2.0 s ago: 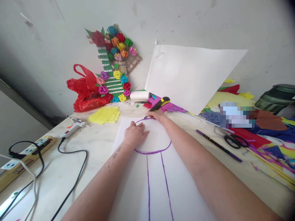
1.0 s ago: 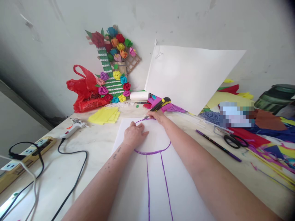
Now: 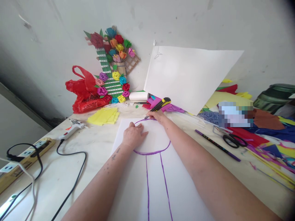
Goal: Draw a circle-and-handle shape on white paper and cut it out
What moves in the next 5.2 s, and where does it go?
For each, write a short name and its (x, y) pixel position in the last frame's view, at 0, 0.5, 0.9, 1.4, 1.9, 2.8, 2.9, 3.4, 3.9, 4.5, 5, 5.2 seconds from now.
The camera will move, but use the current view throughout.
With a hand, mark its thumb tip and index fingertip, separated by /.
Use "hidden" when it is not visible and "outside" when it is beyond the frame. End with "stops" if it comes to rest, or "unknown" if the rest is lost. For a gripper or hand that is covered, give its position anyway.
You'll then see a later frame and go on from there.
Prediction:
left hand: (147, 132)/(144, 128) (147, 132)/(143, 127) (147, 132)/(144, 127) (147, 132)/(144, 127) (147, 132)/(144, 128) (147, 132)/(144, 128) (147, 132)/(144, 128) (147, 132)/(144, 128) (150, 132)/(147, 126) (156, 130)/(151, 127) stops

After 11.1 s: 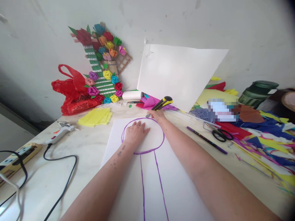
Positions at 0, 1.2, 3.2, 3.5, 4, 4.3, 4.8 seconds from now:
yellow and black utility knife: (160, 105) (161, 106) (163, 106) (163, 106) (163, 107) (164, 107) (167, 107)
left hand: (148, 129)/(144, 127) (148, 129)/(144, 127) (149, 129)/(144, 127) (149, 129)/(144, 127) (148, 129)/(145, 126) (148, 129)/(144, 126) (147, 128)/(139, 122)

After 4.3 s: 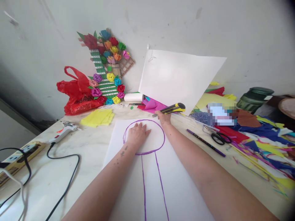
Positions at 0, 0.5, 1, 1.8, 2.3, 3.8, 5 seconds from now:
yellow and black utility knife: (165, 110) (167, 110) (170, 111) (175, 112) (187, 119) (183, 119) (165, 113)
white sheet with purple circle-and-handle outline: (149, 165) (149, 165) (148, 166) (135, 165) (127, 166) (122, 167) (122, 164)
left hand: (150, 130)/(146, 128) (148, 130)/(141, 124) (141, 137)/(128, 130) (138, 133)/(122, 127) (137, 136)/(126, 125) (143, 141)/(140, 125) (133, 121)/(132, 120)

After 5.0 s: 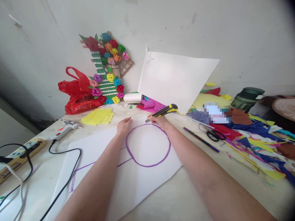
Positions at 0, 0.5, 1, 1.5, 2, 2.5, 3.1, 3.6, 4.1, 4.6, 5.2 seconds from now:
left hand: (132, 120)/(131, 118) (136, 122)/(133, 118) (145, 128)/(138, 122) stops

